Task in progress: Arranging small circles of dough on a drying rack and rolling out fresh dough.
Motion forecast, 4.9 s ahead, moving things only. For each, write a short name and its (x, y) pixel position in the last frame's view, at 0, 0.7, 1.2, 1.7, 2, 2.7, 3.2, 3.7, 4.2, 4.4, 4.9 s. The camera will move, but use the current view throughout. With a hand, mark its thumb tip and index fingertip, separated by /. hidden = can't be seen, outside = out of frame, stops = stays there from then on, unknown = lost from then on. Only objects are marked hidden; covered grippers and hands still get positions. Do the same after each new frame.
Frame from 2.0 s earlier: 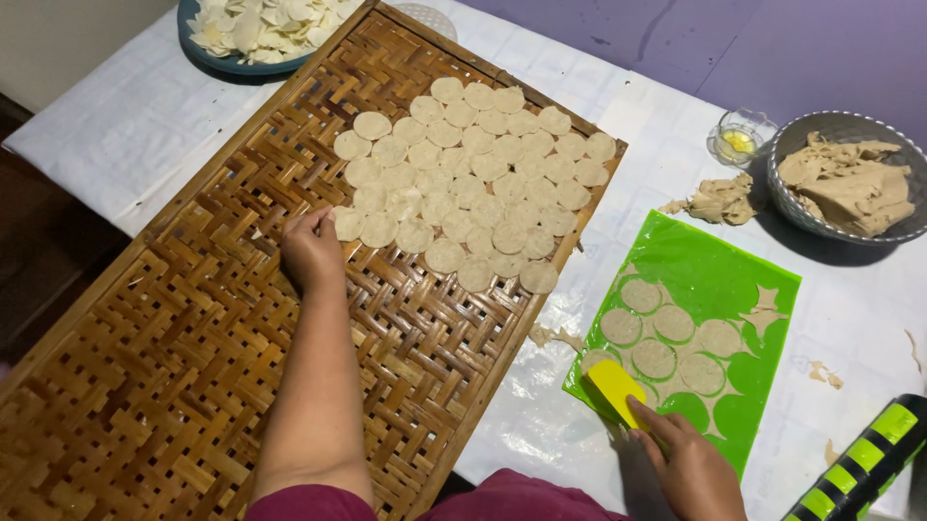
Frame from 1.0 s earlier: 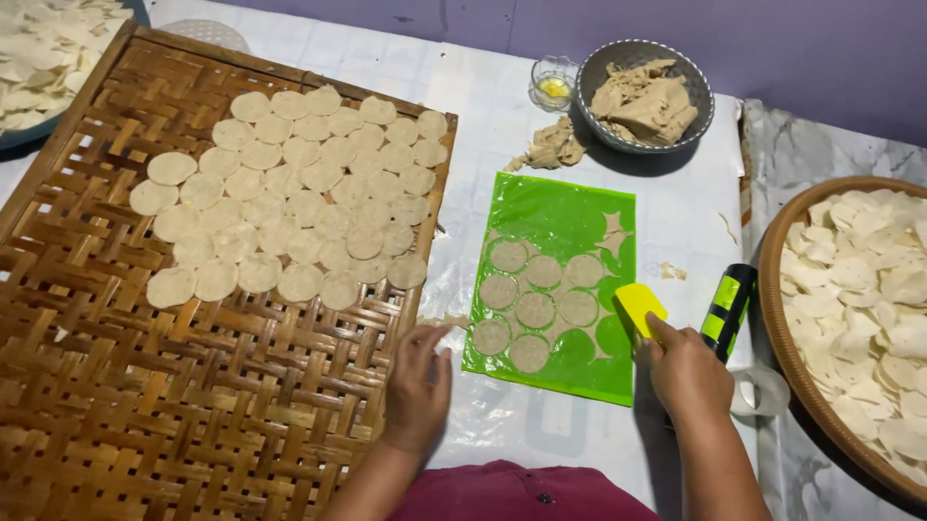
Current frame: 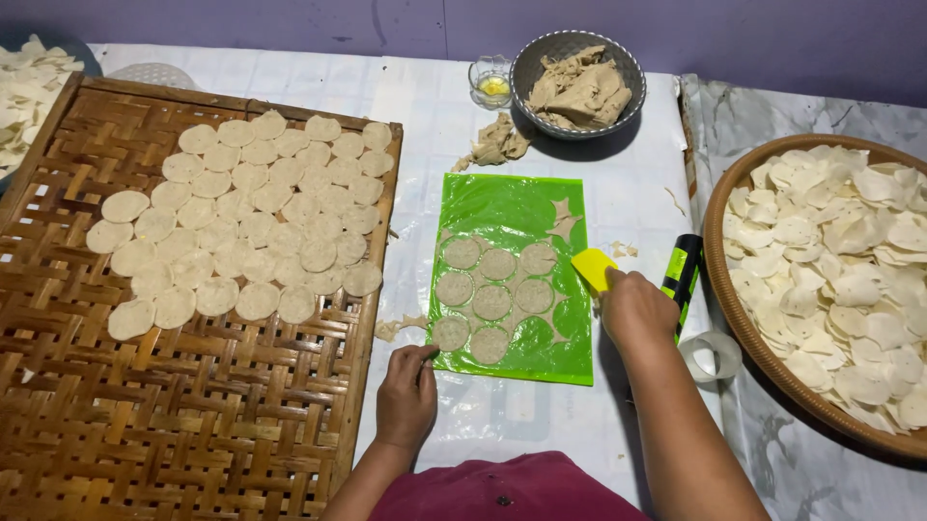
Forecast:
yellow spatula: (595, 269) (594, 262) (586, 260) (582, 256) (553, 270) (580, 275) (572, 273) (545, 272) (517, 331) (553, 321) (531, 300)
dough circle: (537, 258) (537, 258) (537, 258) (537, 258) (537, 258) (537, 258) (537, 258) (519, 263) (477, 328) (472, 335) (489, 353)
left hand: (428, 369)/(435, 350) (427, 369)/(435, 350) (427, 370)/(436, 352) (429, 372)/(437, 352) (428, 372)/(436, 352) (428, 371)/(435, 352) (428, 373)/(437, 354) (420, 329)/(435, 316) (465, 326)/(464, 319) (464, 331)/(464, 325) (475, 348)/(479, 343)
right hand: (607, 295)/(612, 275) (610, 300)/(613, 264) (611, 300)/(606, 257) (607, 291)/(604, 254) (582, 302)/(576, 279) (596, 293)/(597, 276) (591, 279)/(587, 274) (573, 295)/(557, 271) (561, 357)/(531, 334) (540, 347)/(550, 323) (501, 344)/(506, 337)

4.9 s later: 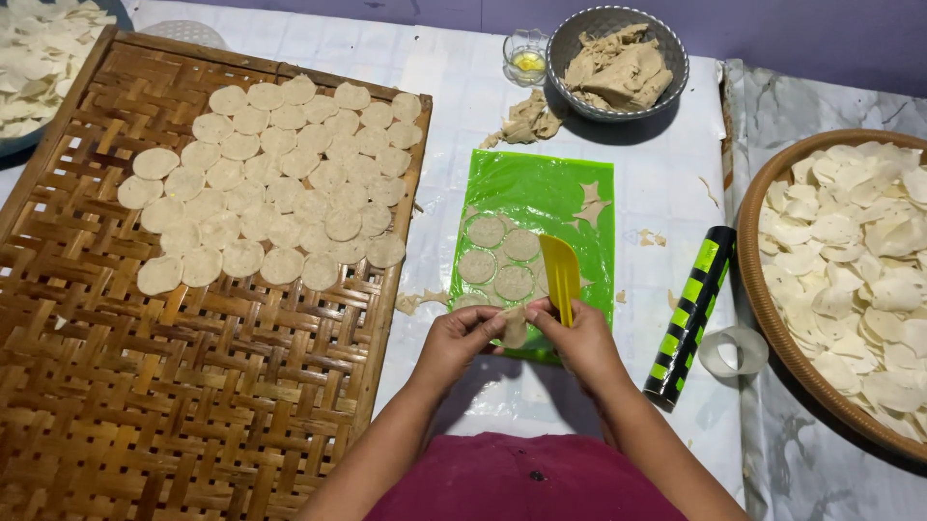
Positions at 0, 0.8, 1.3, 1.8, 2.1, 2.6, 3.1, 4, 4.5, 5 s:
yellow spatula: (561, 275) (584, 276) (577, 307) (583, 312) (649, 292) (629, 298) (576, 326) (608, 317) (596, 312) (579, 293)
dough circle: (513, 326) (427, 305) (358, 282) stops
dough scrap: (579, 314) (579, 314) (579, 314) (579, 314) (579, 314) (579, 314) (553, 318) (549, 310) stops
left hand: (501, 318)/(504, 314) (422, 302)/(424, 296) (347, 281)/(349, 269) (337, 270)/(340, 264) (325, 265)/(312, 245) (469, 348)/(481, 330) (466, 345)/(478, 329) (536, 327)/(541, 306) (513, 374)/(523, 359) (498, 348)/(507, 337)
right hand: (527, 316)/(532, 311) (552, 314)/(554, 318) (559, 340)/(561, 342) (564, 342)/(565, 343) (627, 328)/(635, 322) (653, 331)/(662, 295) (606, 355)/(601, 326) (622, 349)/(625, 323) (622, 337)/(614, 320) (601, 324)/(598, 302)

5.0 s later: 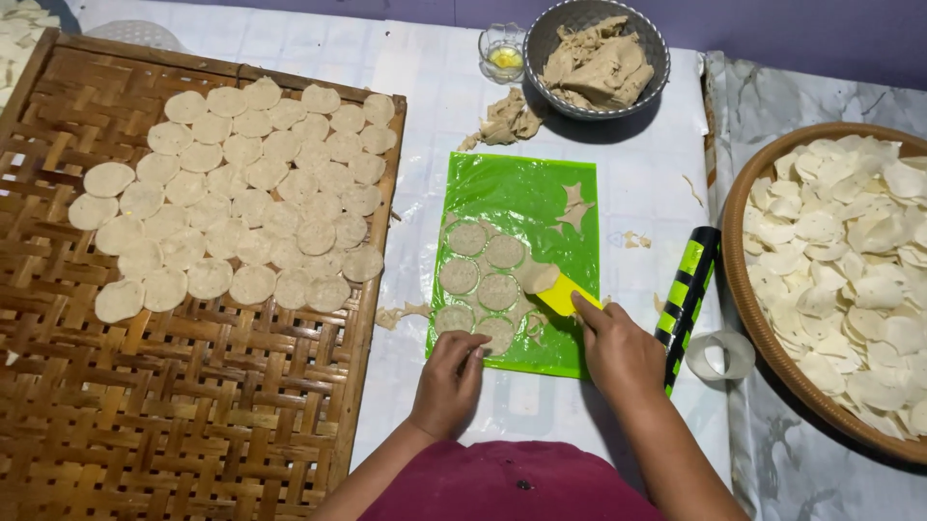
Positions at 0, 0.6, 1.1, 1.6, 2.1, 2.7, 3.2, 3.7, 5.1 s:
yellow spatula: (561, 292) (526, 319) (518, 327) (526, 338) (520, 350) (583, 288) (546, 272) (574, 302) (557, 275)
dough circle: (537, 276) (493, 296) (450, 313) (313, 338) (301, 320) stops
dough scrap: (533, 321) (533, 321) (533, 321) (533, 321) (533, 321) (533, 321) (533, 321) (535, 310) (571, 201)
left hand: (480, 354)/(489, 342) (471, 304)/(477, 296) (440, 317)/(439, 305) (308, 341)/(306, 327) (285, 317)/(287, 308) (273, 304)/(275, 302) (446, 352)/(446, 348) (437, 347)/(441, 346) (439, 349)/(441, 343)
right hand: (584, 324)/(580, 300) (561, 351)/(541, 318) (548, 358)/(539, 330) (558, 371)/(546, 341) (559, 386)/(541, 352) (606, 322)/(605, 298) (570, 293)/(567, 267) (603, 327)/(598, 300) (594, 303)/(572, 282)

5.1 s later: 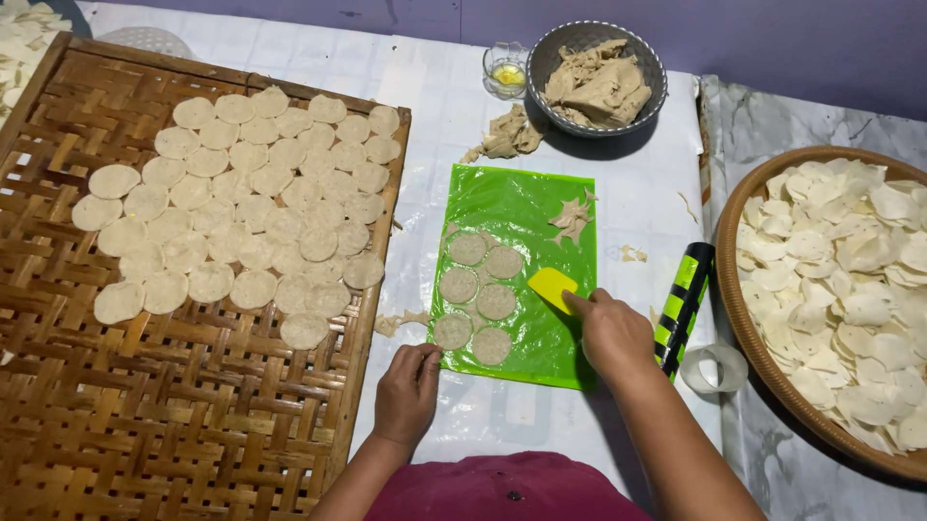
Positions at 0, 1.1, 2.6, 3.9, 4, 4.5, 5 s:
yellow spatula: (555, 289) (529, 268) (496, 352) (529, 323) (524, 331) (511, 317) (481, 343)
dough circle: (503, 262) (508, 247) (272, 318) (259, 319) stops
dough circle: (495, 301) (495, 301) (495, 301) (495, 301) (495, 301) (482, 303) (442, 334)
left hand: (436, 359)/(439, 354) (400, 342)/(406, 330) (255, 318)/(255, 309) (217, 327)/(217, 314) (210, 328)/(212, 313) (401, 325)/(414, 309) (432, 332)/(430, 322)
right hand: (590, 318)/(569, 296) (561, 306)/(540, 277) (545, 395)/(518, 363) (571, 353)/(541, 334) (572, 358)/(538, 342) (552, 366)/(525, 329) (534, 379)/(503, 352)

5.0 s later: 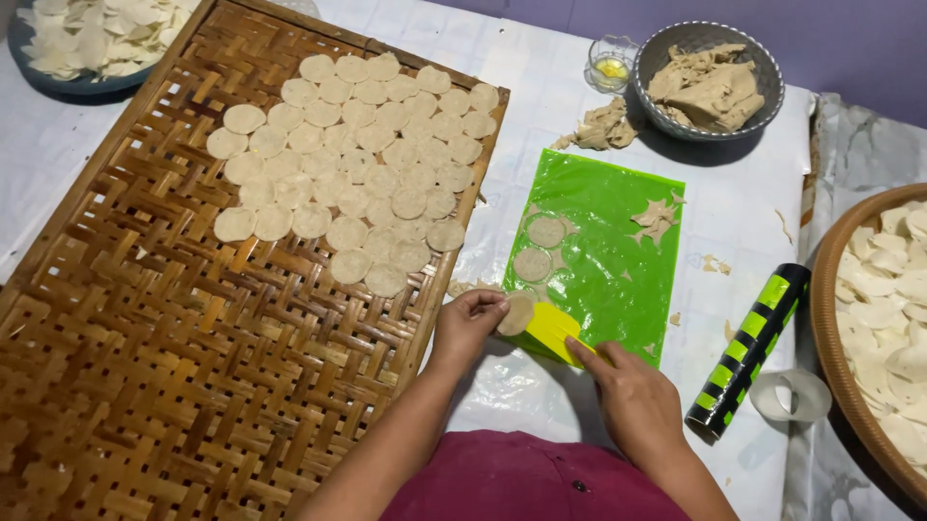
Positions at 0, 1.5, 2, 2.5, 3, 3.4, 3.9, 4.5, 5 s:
yellow spatula: (552, 330) (630, 335) (603, 363) (586, 348) (564, 351) (555, 360) (556, 368) (561, 368) (614, 307)
dough circle: (514, 314) (314, 258) stops
dough circle: (559, 330) (559, 330) (559, 330) (561, 329) (532, 335) (386, 292) (296, 257) (280, 252) (276, 255)
left hand: (503, 310)/(503, 302) (289, 251)/(290, 247) (369, 285)/(373, 271) (476, 320)/(483, 306) (517, 327)/(521, 326) (376, 296)/(376, 287) (287, 254)/(288, 249) (258, 249)/(257, 242) (443, 325)/(436, 298)
right hand: (601, 374)/(573, 342) (663, 381)/(649, 352) (648, 400)/(624, 375) (624, 386)/(599, 356) (616, 398)/(580, 364) (602, 401)/(577, 372) (600, 413)/(578, 379) (595, 412)/(582, 379) (642, 343)/(631, 323)

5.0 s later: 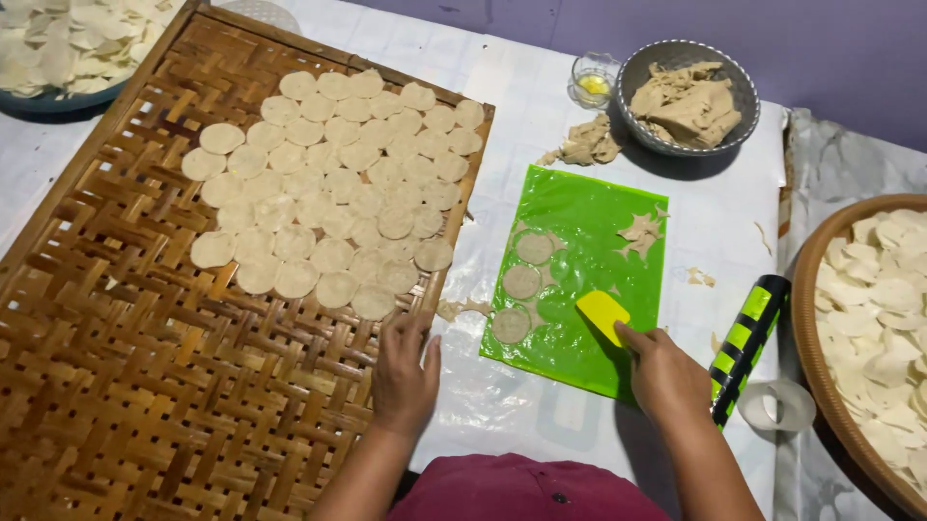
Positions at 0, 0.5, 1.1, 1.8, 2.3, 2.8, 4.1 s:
yellow spatula: (604, 316) (568, 288) (568, 331) (636, 261) (551, 259) (555, 219) (652, 280)
left hand: (434, 340)/(426, 313) (477, 369)/(482, 344) (479, 368)/(481, 343) (481, 365)/(480, 341) (479, 365)/(478, 342) (478, 366)/(477, 342) (467, 362)/(471, 339)
right hand: (633, 351)/(621, 331) (593, 317)/(582, 302) (608, 364)/(585, 342) (647, 293)/(634, 289) (598, 294)/(573, 262) (585, 251)/(574, 229) (660, 315)/(647, 322)

